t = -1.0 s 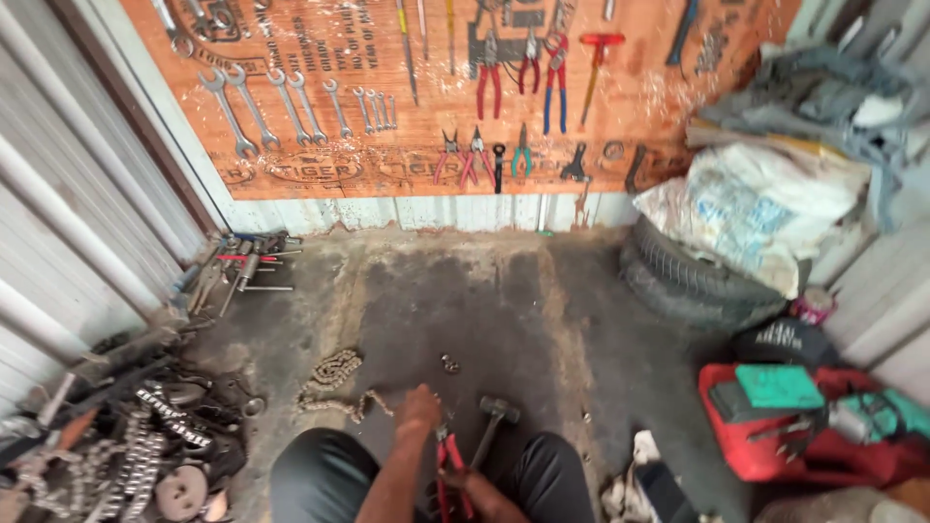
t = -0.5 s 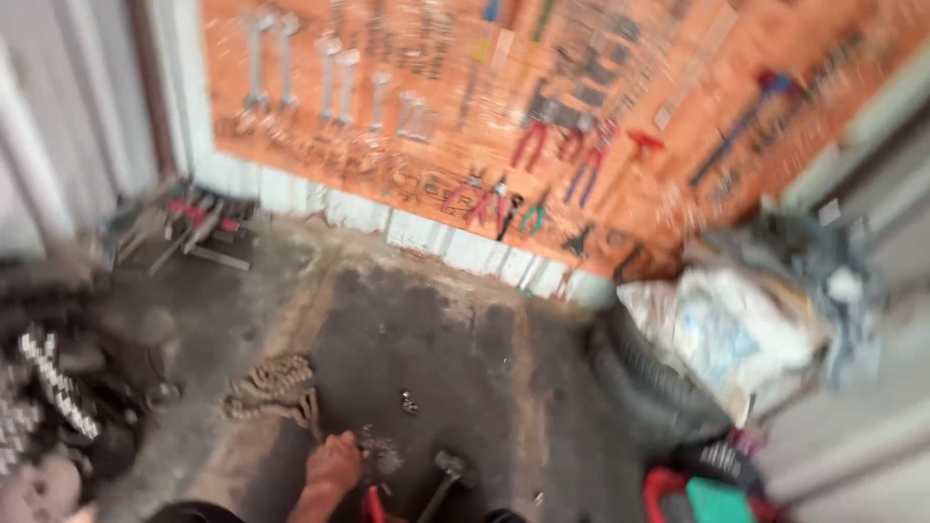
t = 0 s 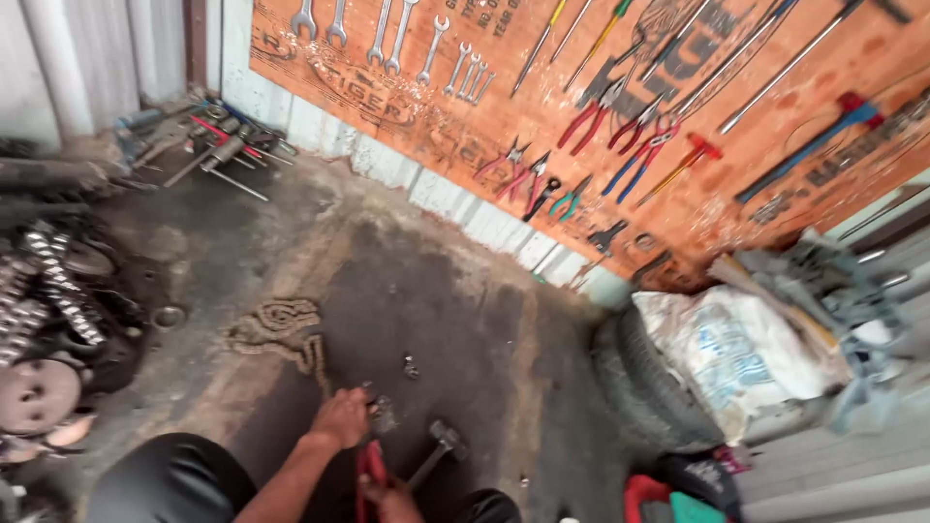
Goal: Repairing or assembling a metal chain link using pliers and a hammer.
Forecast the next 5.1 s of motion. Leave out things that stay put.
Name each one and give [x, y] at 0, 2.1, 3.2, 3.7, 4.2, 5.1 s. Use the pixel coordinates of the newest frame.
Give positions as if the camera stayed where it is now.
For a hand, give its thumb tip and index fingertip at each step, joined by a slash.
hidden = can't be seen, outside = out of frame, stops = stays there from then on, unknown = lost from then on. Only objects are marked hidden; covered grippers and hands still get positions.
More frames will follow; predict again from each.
red-handled pliers: [371, 468] hidden [375, 437] [370, 439] [370, 442] [369, 447]
left hand: [368, 406]/[362, 403] [381, 372]/[379, 374] [359, 403]/[359, 392] [357, 394]/[355, 388] [340, 400]/[353, 396] [351, 403]/[357, 395]
right hand: [361, 481]/[362, 470] outside [371, 457]/[367, 443] [367, 461]/[366, 441] [365, 465]/[368, 441] [344, 492]/[361, 455]

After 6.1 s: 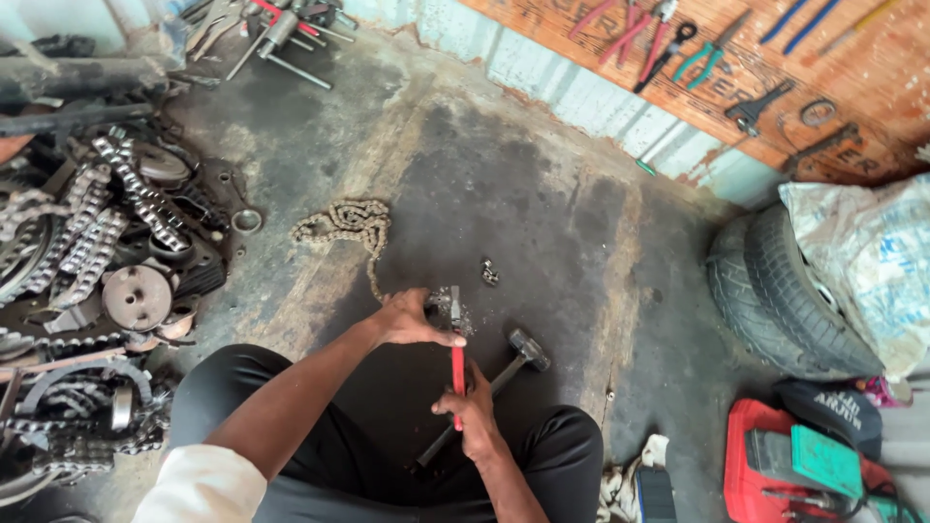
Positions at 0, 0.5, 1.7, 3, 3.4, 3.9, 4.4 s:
left hand: [459, 347]/[424, 292] [458, 355]/[440, 314] [451, 355]/[417, 302] [467, 357]/[432, 313] [441, 303]/[438, 281] [440, 304]/[434, 290] [432, 306]/[423, 297]
right hand: [439, 403]/[448, 356] [440, 410]/[444, 356] [437, 408]/[448, 361] [460, 424]/[440, 376] [461, 391]/[447, 339] [457, 398]/[452, 345] [447, 393]/[455, 342]

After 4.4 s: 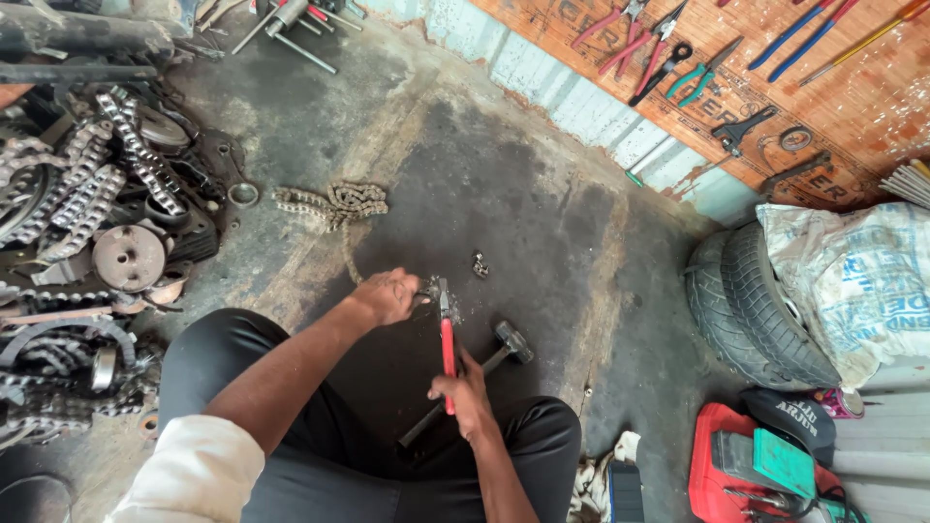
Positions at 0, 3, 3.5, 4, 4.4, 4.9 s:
red-handled pliers: [446, 341] [420, 347] stops
left hand: [424, 298]/[414, 290] [389, 281]/[375, 266] [422, 298]/[415, 282] [429, 300]/[429, 291] [426, 301]/[428, 291] [431, 299]/[437, 292]

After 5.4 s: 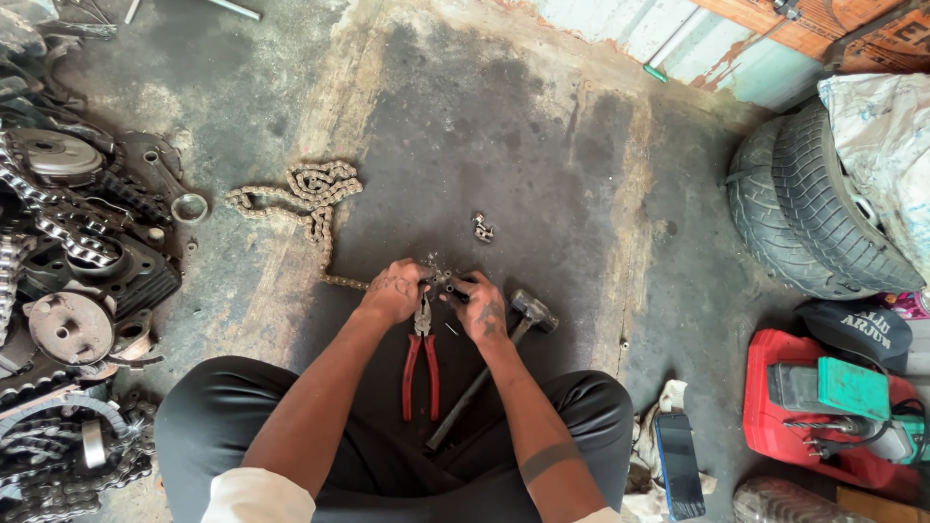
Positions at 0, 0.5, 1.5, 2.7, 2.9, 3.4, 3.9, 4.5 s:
left hand: [425, 286]/[431, 275] [443, 286]/[447, 273] [432, 297]/[443, 284] [447, 294]/[447, 280] [441, 287]/[446, 279] [443, 292]/[448, 281] [451, 293]/[451, 277] [451, 289]/[455, 275]
right hand: [443, 298]/[449, 279] [468, 288]/[468, 260] [465, 293]/[465, 280] [473, 302]/[476, 295] [470, 292]/[465, 280] [476, 298]/[473, 267] [459, 290]/[464, 266] [465, 295]/[468, 264]

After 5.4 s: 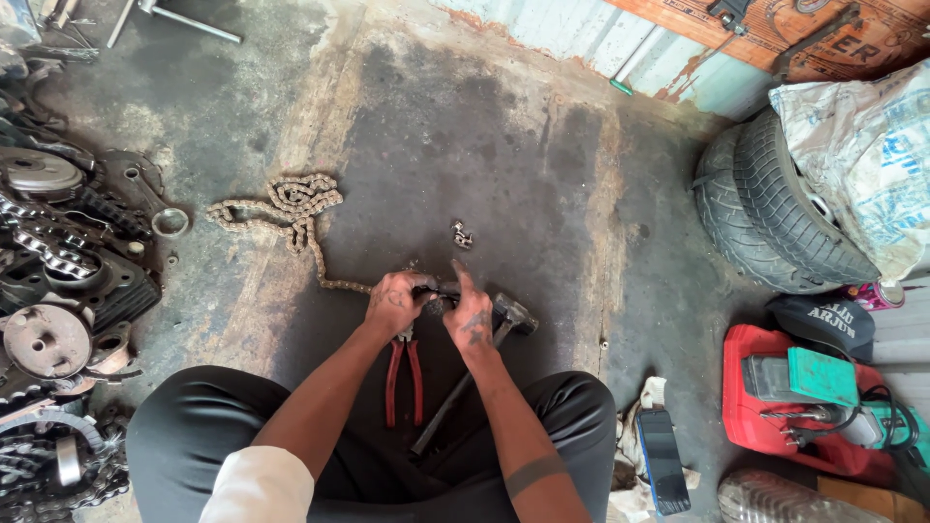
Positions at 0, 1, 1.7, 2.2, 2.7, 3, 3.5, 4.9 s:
metal-handled hammer: [469, 376] [491, 352] [447, 337] [445, 339] [444, 340] [447, 344] [445, 344] [453, 348]
right hand: [446, 300]/[456, 260] [507, 327]/[500, 330] [435, 330]/[465, 297] [436, 329]/[465, 294] [435, 331]/[464, 299] [436, 334]/[463, 303] [433, 330]/[459, 299] [443, 329]/[469, 298]

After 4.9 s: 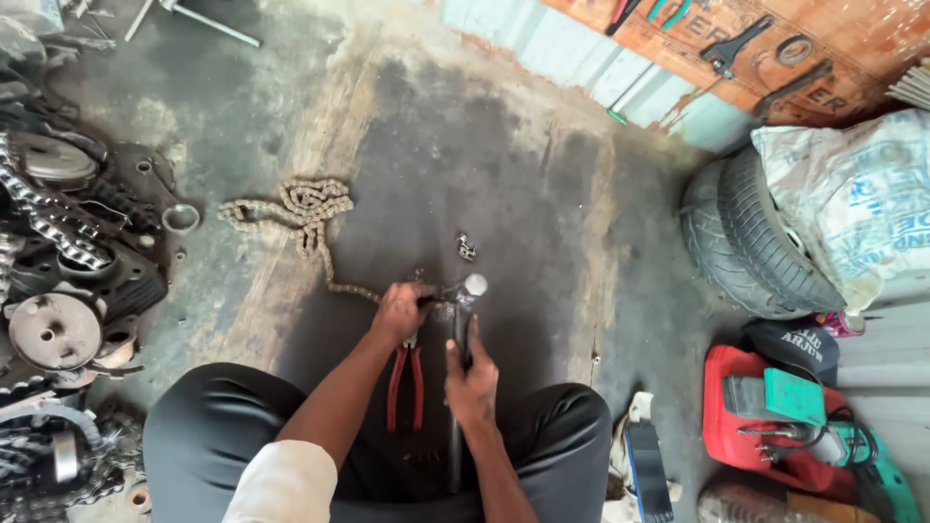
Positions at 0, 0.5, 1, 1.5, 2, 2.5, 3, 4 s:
metal roller chain: [307, 211] [300, 204] [306, 219] [314, 247] [310, 248] [304, 249] [287, 212] [307, 214]
metal-handled hammer: [461, 353] [484, 353] [484, 355] [493, 349] stops
left hand: [434, 301]/[434, 286] [433, 301]/[431, 284] [429, 280]/[418, 270] [411, 303]/[400, 294] [431, 284]/[413, 271] [426, 301]/[420, 283] [419, 319]/[414, 306] [418, 320]/[415, 300]
right hand: [454, 334]/[479, 305] [495, 327]/[505, 327] [484, 335]/[510, 322] [417, 401]/[431, 348] [437, 374]/[439, 359] [387, 401]/[431, 351] [435, 317]/[438, 301] [589, 429]/[644, 395]

